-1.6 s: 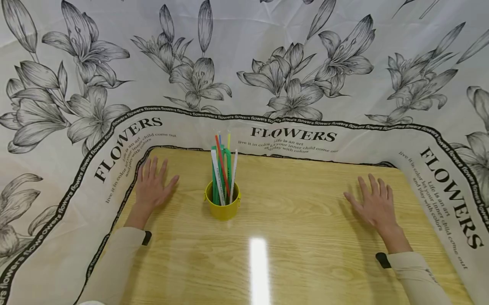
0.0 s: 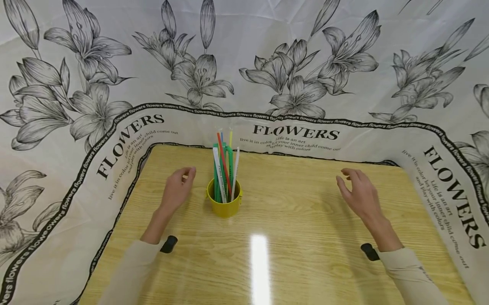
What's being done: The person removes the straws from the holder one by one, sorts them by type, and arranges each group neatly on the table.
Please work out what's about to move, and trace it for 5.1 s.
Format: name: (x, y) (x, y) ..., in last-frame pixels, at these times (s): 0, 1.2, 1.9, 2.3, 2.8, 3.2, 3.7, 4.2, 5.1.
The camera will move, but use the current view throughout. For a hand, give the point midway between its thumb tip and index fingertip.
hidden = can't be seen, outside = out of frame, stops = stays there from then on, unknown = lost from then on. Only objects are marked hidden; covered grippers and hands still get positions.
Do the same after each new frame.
white paper-wrapped straw: (235, 175) (235, 175) (235, 175) (235, 175) (235, 175) (239, 173) (238, 173) (247, 168) (272, 159)
left hand: (203, 169) (219, 184) stops
right hand: (346, 176) (318, 171) (295, 166) (279, 165) (261, 163) (250, 165) (247, 167) (258, 157) (288, 142)

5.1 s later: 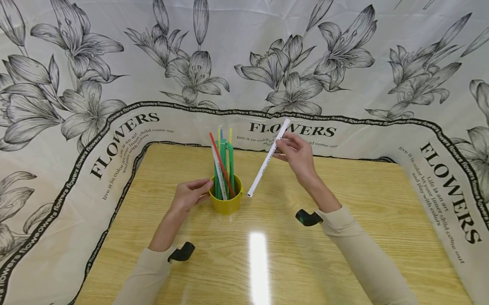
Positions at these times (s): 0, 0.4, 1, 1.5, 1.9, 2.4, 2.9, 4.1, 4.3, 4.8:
white paper-wrapped straw: (268, 158) (273, 170) (274, 189) (269, 200) (263, 207) (261, 211) (258, 213) stops
right hand: (285, 140) (288, 150) (287, 168) (280, 180) (274, 187) (269, 192) (267, 193) (259, 167) (255, 161) (242, 159)

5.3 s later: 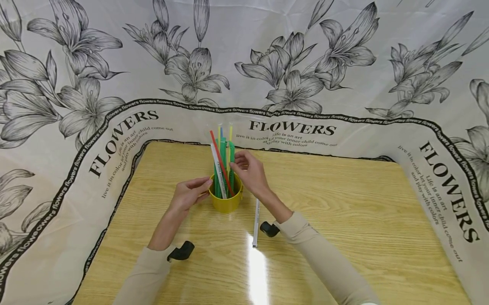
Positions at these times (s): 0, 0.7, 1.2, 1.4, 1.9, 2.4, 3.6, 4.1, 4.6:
green paper-wrapped straw: (232, 169) (239, 166) (246, 159) (251, 156) (262, 157) (271, 170) (269, 203) (266, 210) (263, 212)
right hand: (239, 161) (247, 154) (258, 145) (264, 141) (278, 139) (284, 151) (279, 183) (275, 190) (272, 193)

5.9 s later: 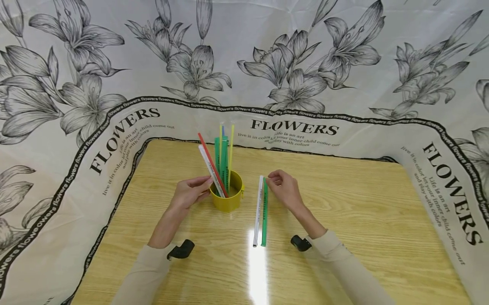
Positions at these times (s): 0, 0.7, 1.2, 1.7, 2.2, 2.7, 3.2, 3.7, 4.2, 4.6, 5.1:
green paper-wrapped straw: (224, 166) (224, 166) (224, 166) (224, 166) (224, 166) (225, 166) (224, 167) (225, 168) (228, 164) (236, 157) (249, 149)
right hand: (275, 179) (268, 161) (259, 151) (245, 146) (237, 143) (233, 140) (232, 142) (232, 150) (239, 147) (250, 137) (269, 126)

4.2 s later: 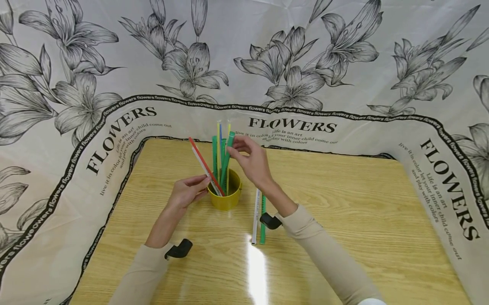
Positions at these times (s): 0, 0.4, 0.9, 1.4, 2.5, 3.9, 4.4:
green paper-wrapped straw: (226, 163) (234, 156) (247, 148) (257, 152) (274, 187) (273, 211) (268, 211)
right hand: (237, 145) (248, 135) (266, 124) (280, 126) (291, 156) (282, 182) (277, 183)

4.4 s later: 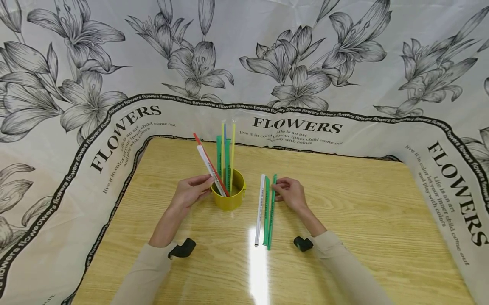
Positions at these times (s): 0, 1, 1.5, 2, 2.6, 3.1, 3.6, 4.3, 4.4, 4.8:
right hand: (281, 184) (284, 177) (278, 165) (271, 155) (255, 149) (239, 150) (225, 156) (215, 161) stops

